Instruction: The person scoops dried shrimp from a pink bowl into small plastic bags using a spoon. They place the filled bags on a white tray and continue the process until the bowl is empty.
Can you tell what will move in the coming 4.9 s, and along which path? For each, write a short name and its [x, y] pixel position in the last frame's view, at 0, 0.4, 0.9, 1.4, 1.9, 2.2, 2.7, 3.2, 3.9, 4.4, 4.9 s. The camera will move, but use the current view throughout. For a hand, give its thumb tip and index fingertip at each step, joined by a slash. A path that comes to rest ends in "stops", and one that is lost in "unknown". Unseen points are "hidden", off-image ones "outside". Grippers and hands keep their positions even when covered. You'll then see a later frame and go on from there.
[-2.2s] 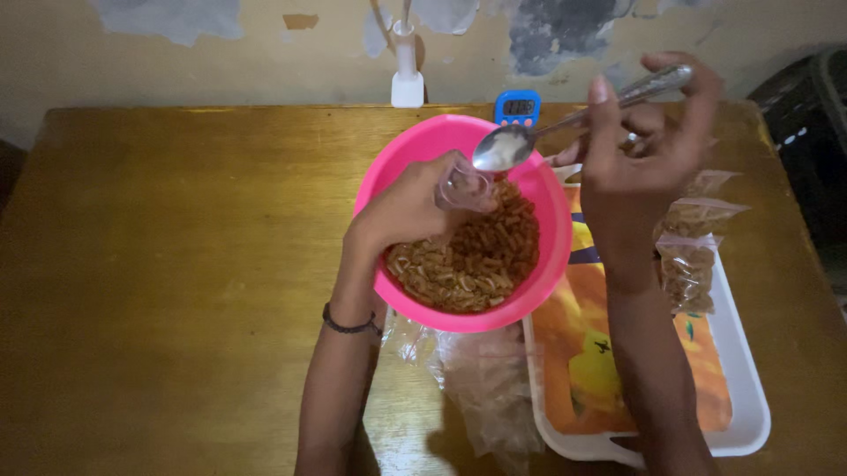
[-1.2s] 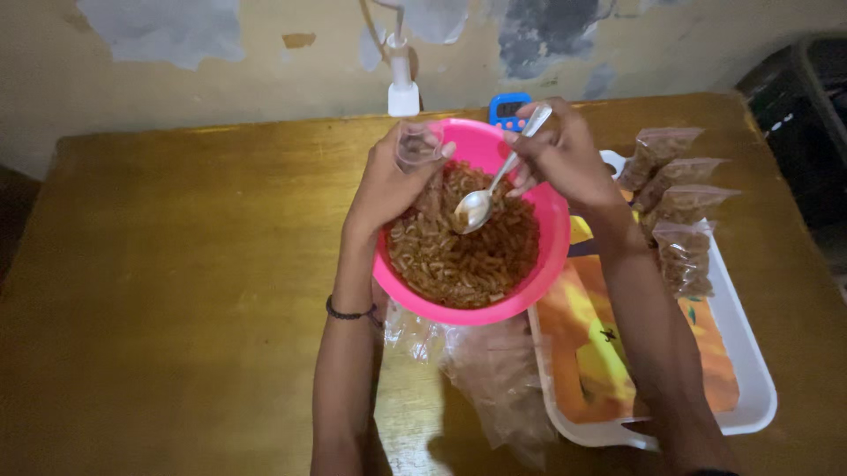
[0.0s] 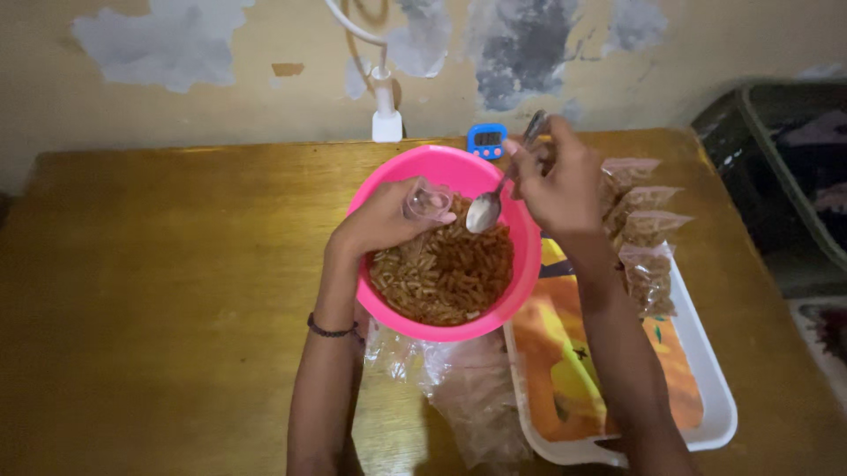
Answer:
metal spoon: [507, 176] [479, 187] [467, 188] [456, 208] [460, 215] [459, 218] [457, 213] [541, 160] [516, 140] [455, 206] [453, 219]
small clear zip bag: [426, 218] [425, 216] [428, 219] [423, 223] [408, 211] [410, 208] [404, 211] [424, 220] [417, 210] [397, 197] [399, 201]
left hand: [449, 220]/[436, 206] [439, 217]/[438, 205] [447, 223]/[447, 209] [445, 224]/[436, 211] [439, 201]/[425, 185] [438, 200]/[422, 191] [428, 199]/[418, 184] [445, 217]/[435, 204] [442, 204]/[425, 193] [418, 180]/[406, 159] [422, 183]/[405, 161]
right hand: [510, 145]/[527, 143] [482, 158]/[494, 161] [471, 159]/[482, 166] [451, 185]/[459, 188] [449, 197]/[455, 187] [458, 192]/[464, 163] [454, 183]/[458, 158] [548, 124]/[559, 102] [524, 108]/[548, 88] [454, 181]/[460, 181] [454, 185]/[460, 190]

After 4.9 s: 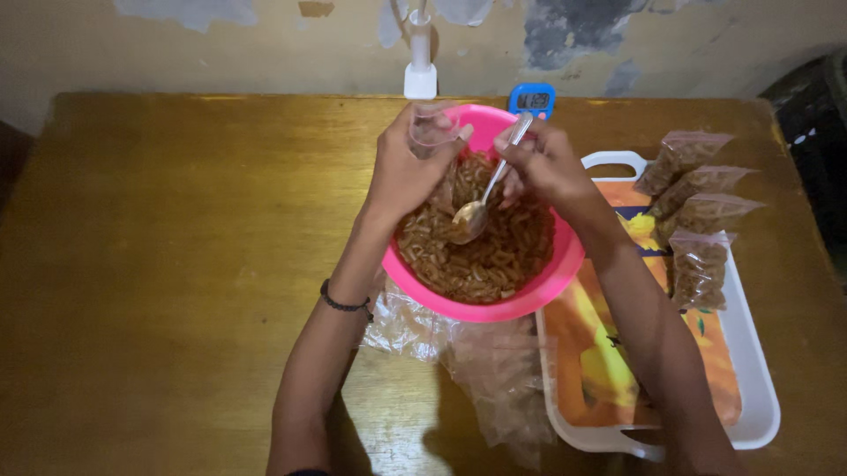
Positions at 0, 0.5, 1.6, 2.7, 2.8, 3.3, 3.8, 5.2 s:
metal spoon: [494, 181] [576, 124] [553, 116] [496, 161] [498, 160] [496, 161] [492, 181] [613, 107]
small clear zip bag: [437, 156] [473, 193] [476, 184] [470, 186] [470, 186] [467, 187] [449, 165] [470, 184]
left hand: [466, 137]/[447, 111] [496, 204]/[495, 174] [495, 184]/[487, 173] [490, 188]/[484, 171] [493, 187]/[488, 166] [484, 194]/[481, 175] [480, 151]/[464, 143] [500, 184]/[487, 164]
right hand: [499, 142]/[504, 148] [599, 79]/[604, 75] [576, 79]/[581, 78] [495, 129]/[517, 131] [495, 131]/[514, 131] [494, 134]/[515, 136] [487, 164]/[483, 158] [637, 68]/[669, 53]

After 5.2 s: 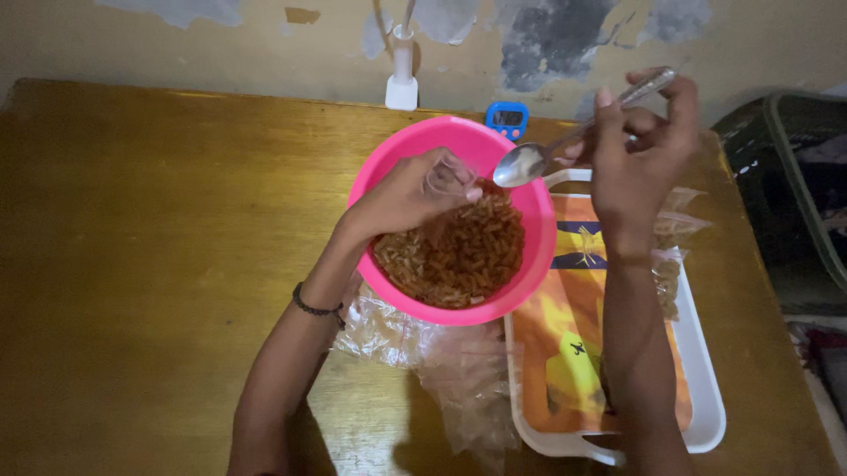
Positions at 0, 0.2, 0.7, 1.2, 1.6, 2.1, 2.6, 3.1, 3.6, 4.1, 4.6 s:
metal spoon: [581, 131] [511, 160] [468, 198] [482, 179] [476, 197] [516, 160] [528, 142] [464, 205] [482, 187] [546, 154] [547, 147]
small clear zip bag: [447, 197] [441, 186] [425, 182] [414, 175] [416, 177] [452, 211] [424, 183] [421, 178] [410, 163] [443, 208] [435, 196]
left hand: [476, 198]/[465, 179] [469, 184]/[456, 160] [452, 173]/[434, 160] [440, 164]/[432, 149] [450, 172]/[435, 155] [474, 229]/[475, 187] [442, 167]/[431, 151] [449, 160]/[429, 143] [430, 135]/[414, 121] [470, 223]/[455, 187] [461, 198]/[448, 182]
right hand: [603, 97]/[630, 85] [524, 127]/[530, 122] [466, 178]/[467, 171] [485, 163]/[482, 171] [488, 160]/[486, 172] [540, 134]/[546, 129] [561, 117]/[558, 119] [463, 188]/[461, 198] [503, 148]/[494, 159] [579, 117]/[568, 123] [571, 123]/[564, 127]

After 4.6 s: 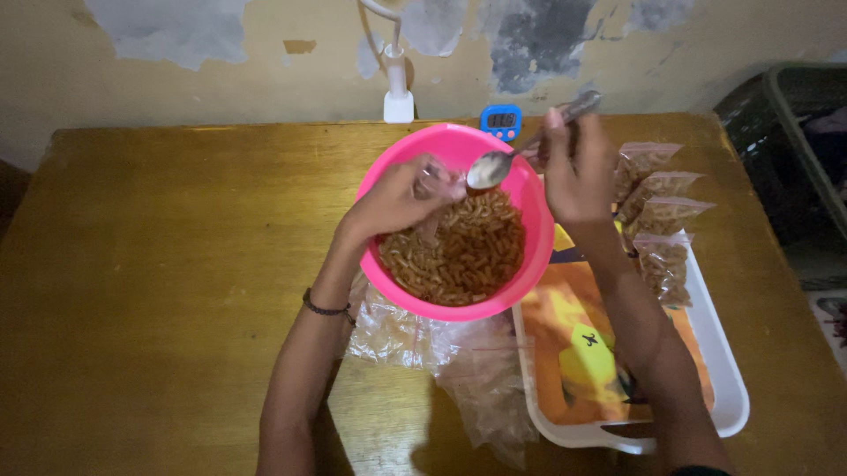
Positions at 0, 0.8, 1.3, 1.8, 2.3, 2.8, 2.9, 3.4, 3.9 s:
metal spoon: [532, 141] [478, 195] [518, 150] [496, 169] [475, 198] [547, 143] [539, 146] [491, 168] [538, 134]
small clear zip bag: [431, 200] [424, 184] [440, 210] [423, 178] [422, 180] [441, 206] [440, 208] [438, 204] [431, 189]
left hand: [456, 199]/[443, 185] [449, 171]/[431, 156] [463, 223]/[450, 194] [442, 158]/[429, 151] [442, 163]/[428, 152] [469, 215]/[454, 193] [469, 222]/[452, 194] [465, 210]/[455, 175] [460, 176]/[438, 159]
right hand: [552, 116]/[547, 121] [489, 157]/[479, 160] [540, 117]/[539, 115] [504, 140]/[502, 144] [483, 166]/[475, 167] [572, 106]/[574, 102] [565, 111]/[567, 103] [505, 158]/[508, 149] [566, 125]/[567, 113]

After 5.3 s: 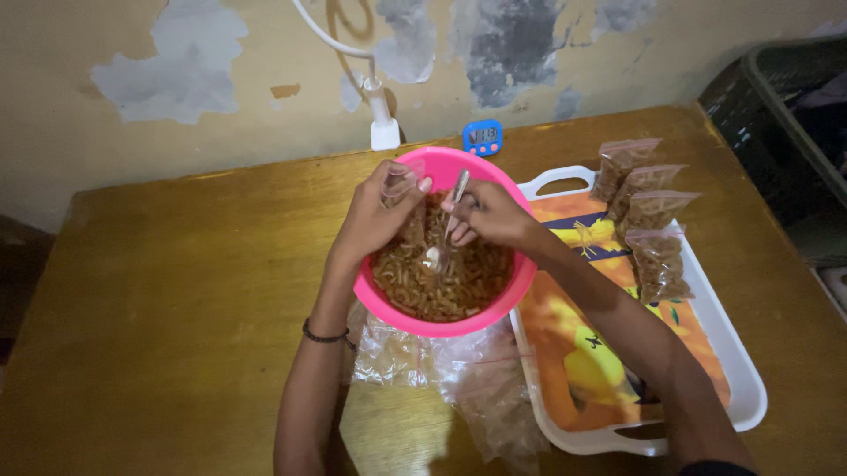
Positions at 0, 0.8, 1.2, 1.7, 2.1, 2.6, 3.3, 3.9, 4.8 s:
metal spoon: [450, 222] [459, 219] [490, 180] [469, 148] [484, 167] [448, 202] [447, 218] [469, 182] [491, 147]
small clear zip bag: [406, 204] [403, 205] [406, 207] [422, 227] [420, 225] [405, 203] [404, 202] [396, 190] [406, 204]
left hand: [426, 186]/[410, 179] [422, 184]/[409, 180] [430, 195]/[413, 183] [436, 226]/[434, 202] [440, 225]/[432, 198] [423, 192]/[410, 177] [422, 191]/[406, 175] [408, 173]/[398, 151] [432, 192]/[409, 172]
right hand: [446, 204]/[446, 207] [459, 190]/[467, 174] [493, 146]/[503, 130] [472, 122]/[498, 98] [481, 139]/[492, 139] [445, 178]/[450, 178] [439, 188]/[439, 187] [472, 148]/[469, 149] [493, 129]/[497, 123]

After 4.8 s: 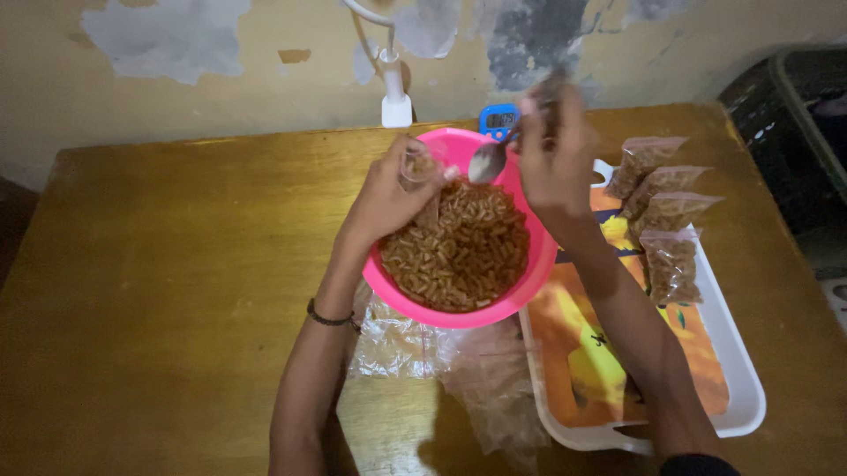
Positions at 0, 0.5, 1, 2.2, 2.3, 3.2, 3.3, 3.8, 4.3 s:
metal spoon: [516, 130] [454, 213] [515, 158] [475, 200] stops
small clear zip bag: [422, 185] [424, 190] [440, 209] [430, 190] [430, 193] [437, 199] [441, 199] [443, 189] [442, 201]
left hand: [451, 174]/[426, 151] [451, 179]/[424, 162] [460, 218]/[444, 186] [456, 193]/[429, 162] [454, 198]/[433, 159] [441, 175]/[441, 165] [440, 173]/[438, 166] [437, 165]/[433, 158] [440, 177]/[443, 165]
right hand: [524, 110]/[528, 103] [456, 191]/[446, 188] [524, 122]/[522, 123] [439, 210]/[444, 176] [438, 198]/[439, 179] [468, 175]/[467, 170] [470, 170]/[469, 165] [468, 164]/[472, 156] [461, 179]/[459, 168]

